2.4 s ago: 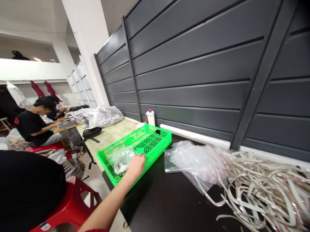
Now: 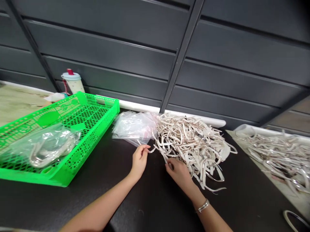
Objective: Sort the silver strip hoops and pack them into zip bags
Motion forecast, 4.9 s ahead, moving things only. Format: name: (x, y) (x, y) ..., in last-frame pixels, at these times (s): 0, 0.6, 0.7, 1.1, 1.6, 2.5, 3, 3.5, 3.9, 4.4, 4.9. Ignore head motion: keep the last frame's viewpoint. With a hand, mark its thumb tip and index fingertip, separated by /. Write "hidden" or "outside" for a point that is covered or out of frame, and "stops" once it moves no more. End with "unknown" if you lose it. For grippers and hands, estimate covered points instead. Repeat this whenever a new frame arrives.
bunch of black and silver strip hoops: hidden hidden hidden hidden hidden hidden hidden hidden (206, 128) (149, 162) (149, 162)
curved silver strip hoop: (170, 164) (204, 137) (201, 136) (236, 152) (234, 162) (230, 181) stops
left hand: (146, 148)/(150, 148) (147, 145)/(148, 143) (147, 144)/(148, 143) (146, 146)/(148, 144) (146, 146)/(148, 145) (147, 147)/(150, 146) (148, 147)/(150, 146) (148, 147)/(151, 146) (151, 147)/(153, 148) (152, 149)/(151, 157) (155, 151)/(156, 162)
right hand: (167, 164)/(167, 165) (201, 137)/(200, 135) (199, 137)/(199, 137) (236, 157)/(237, 157) (210, 167)/(207, 166) (234, 150)/(232, 154) (227, 157)/(227, 160) (211, 128)/(215, 133) (220, 122)/(216, 125) (172, 137)/(170, 133) (172, 135)/(169, 134)

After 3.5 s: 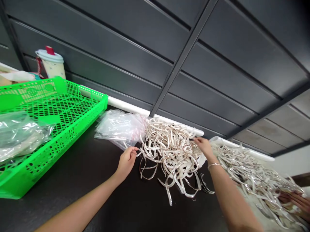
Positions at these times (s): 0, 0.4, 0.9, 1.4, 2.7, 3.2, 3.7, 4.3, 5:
bunch of black and silver strip hoops: hidden (192, 137) (135, 168) (135, 168) (136, 168) (137, 168) (132, 171) (133, 171) (138, 189)
left hand: (135, 151)/(138, 151) (138, 152)/(140, 152) (140, 154)/(138, 162) (143, 156)/(142, 168) (143, 156)/(146, 162) (142, 152)/(142, 163) (140, 152)/(139, 166) (144, 157)/(145, 163) (149, 192)/(142, 192)
right hand: (194, 138)/(197, 142) (204, 133)/(200, 136) (161, 143)/(160, 138) (160, 140)/(158, 139) (150, 159)/(154, 162) (173, 126)/(171, 128) (173, 130)/(175, 131) (168, 139)/(169, 144) (162, 165)/(154, 156)

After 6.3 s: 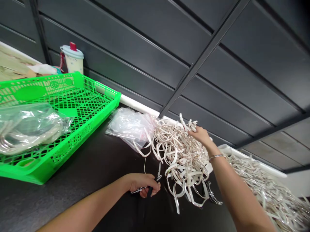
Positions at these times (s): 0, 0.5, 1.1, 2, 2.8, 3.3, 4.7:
bunch of black and silver strip hoops: (149, 189) (149, 190) (150, 190) (151, 186) (157, 175) hidden (155, 181)
left hand: (158, 195)/(153, 194) (158, 193)/(154, 192) (160, 190)/(155, 189) (162, 187)/(155, 186) (165, 181)/(153, 181) unknown
right hand: (189, 132)/(191, 132) (188, 170)/(182, 161) (185, 194)/(182, 196) (210, 190)/(213, 186) (166, 139)/(161, 137) (199, 166)/(195, 158) (189, 188)/(187, 187)

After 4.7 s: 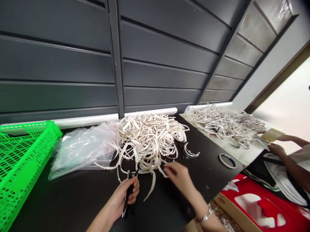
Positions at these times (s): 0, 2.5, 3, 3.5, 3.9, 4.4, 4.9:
bunch of black and silver strip hoops: (128, 193) hidden (120, 186) (117, 188) (111, 184) (113, 180) (112, 185)
right hand: (165, 170)/(164, 170) (178, 137)/(176, 140) (128, 183)/(131, 187) (129, 194)/(133, 200) outside outside outside

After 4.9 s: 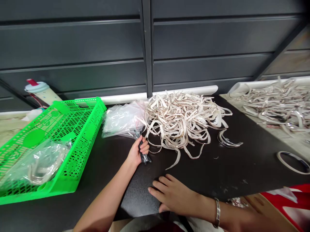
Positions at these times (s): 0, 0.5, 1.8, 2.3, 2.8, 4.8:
bunch of black and silver strip hoops: (142, 149) (144, 148) hidden hidden (144, 140) (148, 150)
right hand: (159, 215)/(151, 190) (197, 208)/(189, 202) (206, 119)/(205, 118) (209, 115)/(208, 118) (217, 127)/(213, 130) unknown

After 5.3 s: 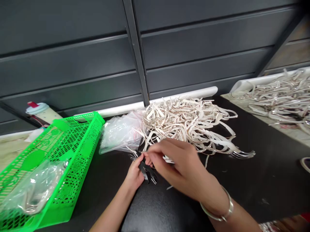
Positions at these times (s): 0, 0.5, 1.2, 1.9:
bunch of black and silver strip hoops: (144, 168) (138, 163) (181, 124) (163, 132)
left hand: (144, 152)/(147, 156) (149, 160)/(150, 158) (118, 148)/(121, 144) (125, 130)/(122, 138)
right hand: (156, 158)/(151, 166) (141, 182)/(132, 175) (170, 118)/(166, 125) (147, 134)/(147, 136)

